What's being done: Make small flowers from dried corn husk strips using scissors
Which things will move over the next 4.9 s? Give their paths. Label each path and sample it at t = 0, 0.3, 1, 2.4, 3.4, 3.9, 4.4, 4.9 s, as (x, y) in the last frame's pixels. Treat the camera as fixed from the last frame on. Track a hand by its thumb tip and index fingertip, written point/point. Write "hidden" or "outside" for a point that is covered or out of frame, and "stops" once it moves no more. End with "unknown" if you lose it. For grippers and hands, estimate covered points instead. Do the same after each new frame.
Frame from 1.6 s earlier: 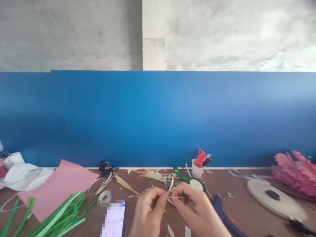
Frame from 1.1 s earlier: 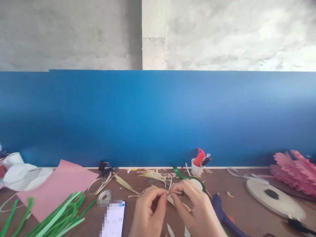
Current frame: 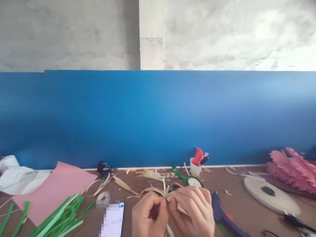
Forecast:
small corn husk flower: (166, 193) (158, 185) (165, 192) (171, 196) (167, 194) (166, 193) (160, 192) (158, 187)
left hand: (161, 198)/(164, 214) (152, 195)/(158, 196) (157, 200)/(165, 203) (159, 204)/(168, 200) (171, 200)/(160, 205) (176, 202)/(167, 213) (165, 192)/(158, 200) (162, 190)/(157, 197)
right hand: (178, 194)/(175, 198) (194, 195)/(193, 192) (174, 197)/(171, 203) (169, 200)/(171, 211) (166, 202)/(174, 211) (168, 207)/(172, 212) (171, 196)/(169, 199) (170, 197)/(163, 200)

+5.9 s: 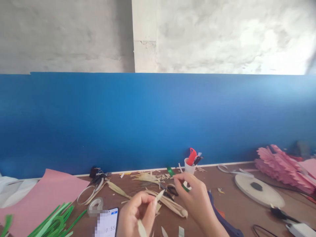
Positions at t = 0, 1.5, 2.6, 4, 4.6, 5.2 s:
small corn husk flower: (158, 197) (165, 188) (150, 184) (148, 183) (156, 187) (155, 185)
left hand: (157, 197)/(156, 208) (164, 191)/(167, 184) (153, 188)/(152, 194) (151, 184)/(148, 190) (160, 192)/(159, 193) (156, 190)/(157, 197)

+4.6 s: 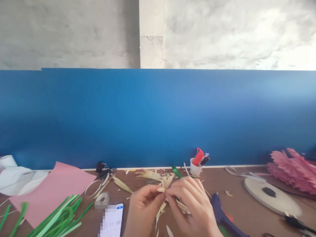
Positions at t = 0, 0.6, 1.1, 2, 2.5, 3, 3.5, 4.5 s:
small corn husk flower: (164, 187) (162, 185) (168, 192) (170, 200) (166, 198) (167, 200) (172, 206) (165, 195)
left hand: (167, 193)/(166, 193) (163, 191)/(164, 197) (167, 196)/(171, 200) (169, 201)/(175, 208) (163, 195)/(165, 207) (165, 199)/(167, 207) (170, 207)/(173, 219) (164, 196)/(165, 205)
right hand: (174, 190)/(169, 197) (177, 187)/(174, 190) (173, 187)/(174, 193) (172, 193)/(180, 206) (172, 187)/(178, 199) (178, 174)/(170, 185) (169, 191)/(174, 201) (166, 195)/(173, 204)

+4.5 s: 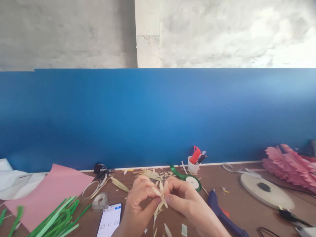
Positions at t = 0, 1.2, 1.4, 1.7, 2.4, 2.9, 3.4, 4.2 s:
small corn husk flower: (161, 194) (153, 187) (150, 186) (149, 179) (151, 179) (150, 176) (146, 173) (156, 177)
left hand: (160, 195)/(161, 204) (133, 186)/(136, 187) (132, 187)/(137, 185) (148, 178)/(150, 183) (154, 182)/(153, 191) (153, 181)/(153, 191) (149, 178)/(150, 188) (156, 183)/(159, 188)
right hand: (161, 194)/(169, 202) (156, 202)/(150, 194) (155, 202)/(147, 195) (157, 200)/(140, 186) (156, 194)/(154, 199) (177, 177)/(172, 168) (186, 170)/(183, 172) (176, 173)/(172, 177)

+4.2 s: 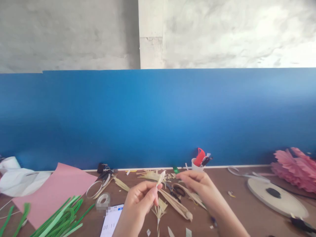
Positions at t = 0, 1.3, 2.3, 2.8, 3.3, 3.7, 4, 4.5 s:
small corn husk flower: (160, 179) (146, 169) (151, 174) (153, 178) (163, 182) stops
left hand: (160, 185)/(163, 190) (144, 175)/(146, 180) (148, 179)/(148, 181) (152, 181)/(152, 181) (155, 191)/(160, 184) (157, 191)/(162, 187) (155, 189)/(160, 189) (156, 194)/(161, 196)
right hand: (180, 175)/(176, 180) (177, 191)/(172, 187) (162, 201)/(160, 203) (170, 185)/(167, 188) (172, 181)/(167, 179) (172, 182)/(166, 180) (169, 187)/(163, 182) (168, 191)/(166, 199)

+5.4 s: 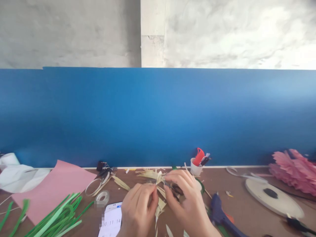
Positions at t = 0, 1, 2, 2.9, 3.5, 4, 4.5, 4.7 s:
small corn husk flower: (159, 179) (163, 182) (161, 187) (170, 198) (173, 201) stops
left hand: (151, 188)/(156, 189) (156, 194)/(161, 194) (157, 187)/(152, 199) (160, 200)/(165, 201) (166, 201)/(167, 210) (168, 207)/(170, 206) (169, 210)/(167, 200) (171, 211)/(169, 203)
right hand: (171, 185)/(166, 183) (169, 188)/(167, 195) (184, 186)/(178, 173) (174, 199)/(168, 203) (177, 197)/(174, 205) (176, 205)/(177, 209) (176, 193)/(178, 201) (174, 197)/(176, 204)

